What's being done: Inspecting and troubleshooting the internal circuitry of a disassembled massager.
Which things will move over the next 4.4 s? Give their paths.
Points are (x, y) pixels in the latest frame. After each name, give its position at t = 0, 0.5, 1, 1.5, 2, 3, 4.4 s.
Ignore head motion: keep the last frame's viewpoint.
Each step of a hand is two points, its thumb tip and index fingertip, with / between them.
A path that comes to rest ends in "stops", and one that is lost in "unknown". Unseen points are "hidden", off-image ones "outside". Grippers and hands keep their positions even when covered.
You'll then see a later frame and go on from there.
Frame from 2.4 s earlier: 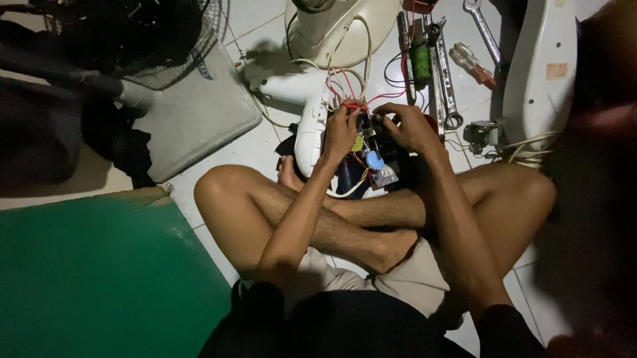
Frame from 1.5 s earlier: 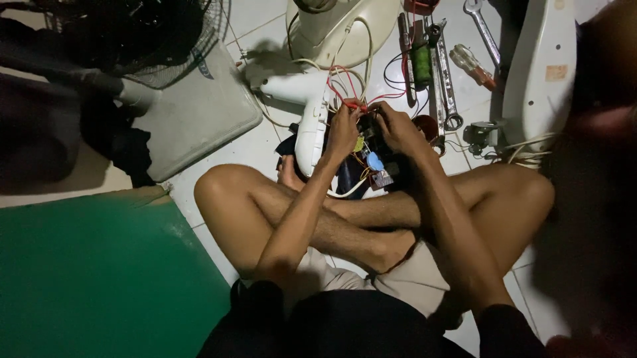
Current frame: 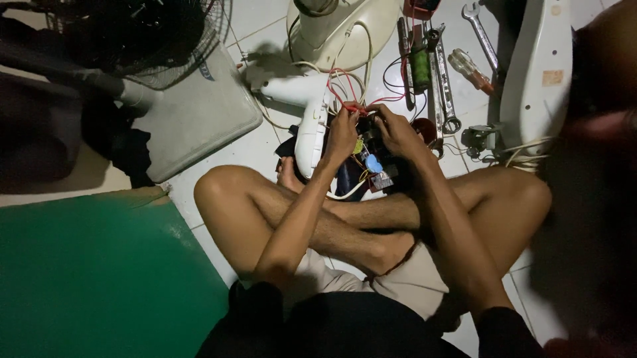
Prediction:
red multimeter probe: (353, 108) (353, 108) (352, 108) (352, 108) (352, 108) (350, 116) (358, 139)
black multimeter probe: (373, 114) (373, 113) (372, 114) (374, 115) (374, 115) (407, 105) (394, 139)
left hand: (355, 113)/(361, 107) (355, 112)/(361, 107) (354, 112)/(361, 108) (354, 111)/(361, 107) (355, 113)/(360, 108) (357, 116)/(353, 111) (366, 143)/(369, 135)
right hand: (377, 119)/(368, 108) (377, 119)/(368, 107) (376, 119)/(367, 107) (376, 126)/(369, 113) (371, 122)/(370, 116) (394, 101)/(401, 105) (389, 144)/(385, 133)

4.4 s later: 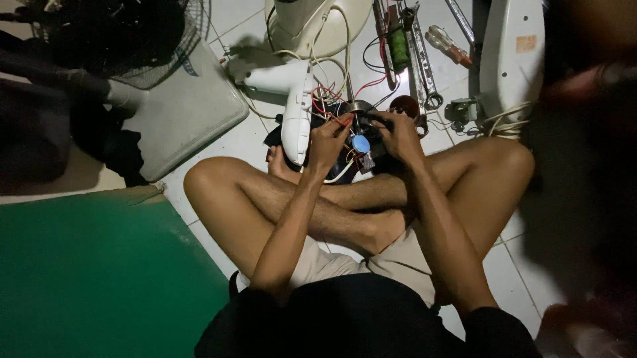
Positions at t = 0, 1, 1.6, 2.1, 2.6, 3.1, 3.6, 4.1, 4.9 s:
left hand: (351, 126)/(353, 118) (349, 123)/(351, 115) (347, 121)/(347, 113) (340, 116)/(338, 107) (342, 120)/(342, 111) (347, 126)/(346, 117) stops
right hand: (374, 124)/(369, 114) (374, 124)/(370, 115) (375, 123)/(371, 115) (377, 120)/(372, 111) (376, 126)/(371, 114) (376, 125)/(377, 125) (373, 127)/(375, 131) stops

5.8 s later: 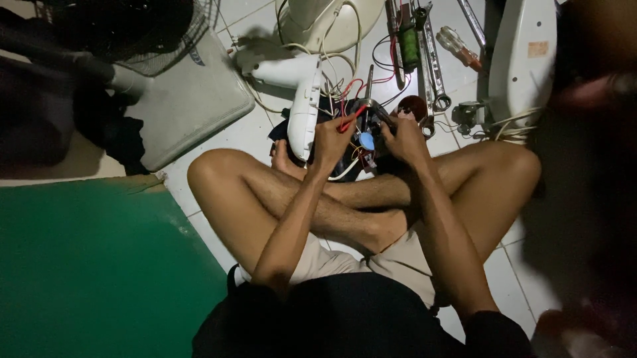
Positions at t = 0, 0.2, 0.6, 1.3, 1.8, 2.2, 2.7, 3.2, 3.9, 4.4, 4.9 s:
right hand: (381, 126)/(385, 134) (387, 130)/(385, 127) (392, 134)/(388, 122) (384, 137)/(381, 132) stops

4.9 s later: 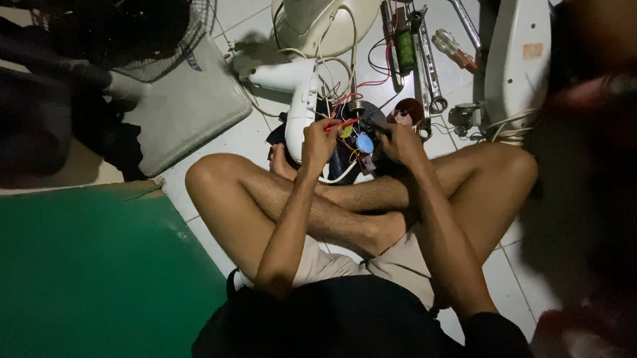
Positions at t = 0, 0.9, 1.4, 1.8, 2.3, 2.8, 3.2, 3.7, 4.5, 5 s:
red multimeter probe: (341, 124) (342, 124) (353, 106) (339, 103) (340, 98) (323, 82) (286, 78) (291, 77) (331, 92) (319, 93)
black multimeter probe: (376, 126) (377, 126) (346, 127) (329, 121) (330, 116) (318, 113) (298, 111) (299, 109) (327, 116) (317, 118)
metal rotor with shaft: (356, 103) (356, 103) (356, 103) (356, 103) (356, 103) (356, 103) (360, 105) (466, 72) (470, 46) (470, 46)
left hand: (341, 129)/(342, 124) (341, 129)/(343, 124) (342, 114)/(342, 109) (326, 112)/(329, 110) (326, 106)/(331, 106) (306, 98)/(311, 88) (279, 101)/(274, 88) (283, 101)/(279, 91) (316, 105)/(321, 93) (304, 109)/(308, 96)
right hand: (381, 137)/(383, 132) (381, 138)/(382, 134) (357, 132)/(353, 145) (428, 108)/(435, 102) (473, 113)/(496, 105) (371, 135)/(375, 134) (363, 122)/(370, 129) (480, 87)/(477, 101) (481, 84)/(484, 89) (472, 107)/(480, 115)

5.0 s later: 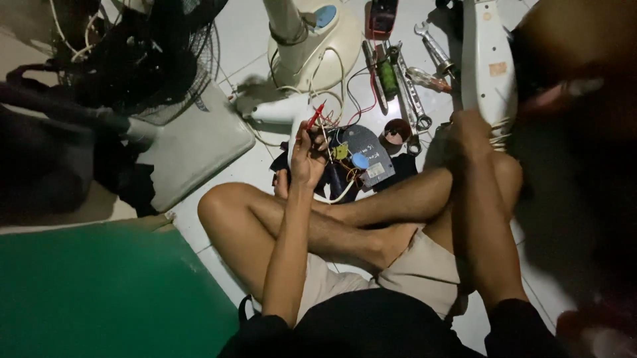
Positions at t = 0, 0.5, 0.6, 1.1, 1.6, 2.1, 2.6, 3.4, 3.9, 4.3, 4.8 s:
red multimeter probe: (315, 116) (320, 114) (325, 115) (326, 114) (336, 120) (332, 132) (333, 143) stops
black multimeter probe: (316, 139) (318, 137) (322, 138) (324, 133) (350, 133) (379, 133) (391, 125) (472, 70) (382, 116) (379, 122) (379, 123)
small metal motor with wires: hidden (445, 106) (439, 92) (362, 126) (359, 134) stops
left hand: (303, 132)/(305, 120) (308, 131)/(309, 118) (312, 130)/(313, 118) (316, 128)/(317, 117) (333, 129)/(331, 119) (323, 132)/(325, 130) (320, 142)/(325, 139) (323, 140)/(327, 137) (326, 141)/(330, 138) (323, 144)/(326, 140) (322, 143)/(325, 141)
right hand: (454, 121)/(462, 128) (444, 109)/(449, 112) (434, 100)/(433, 93) (361, 128)/(362, 119) (357, 152)/(360, 140) (376, 152)/(376, 140) (382, 121)/(384, 118) (461, 62)/(462, 59) (376, 116)/(379, 119) (372, 120)/(377, 123) (373, 120)/(379, 126)

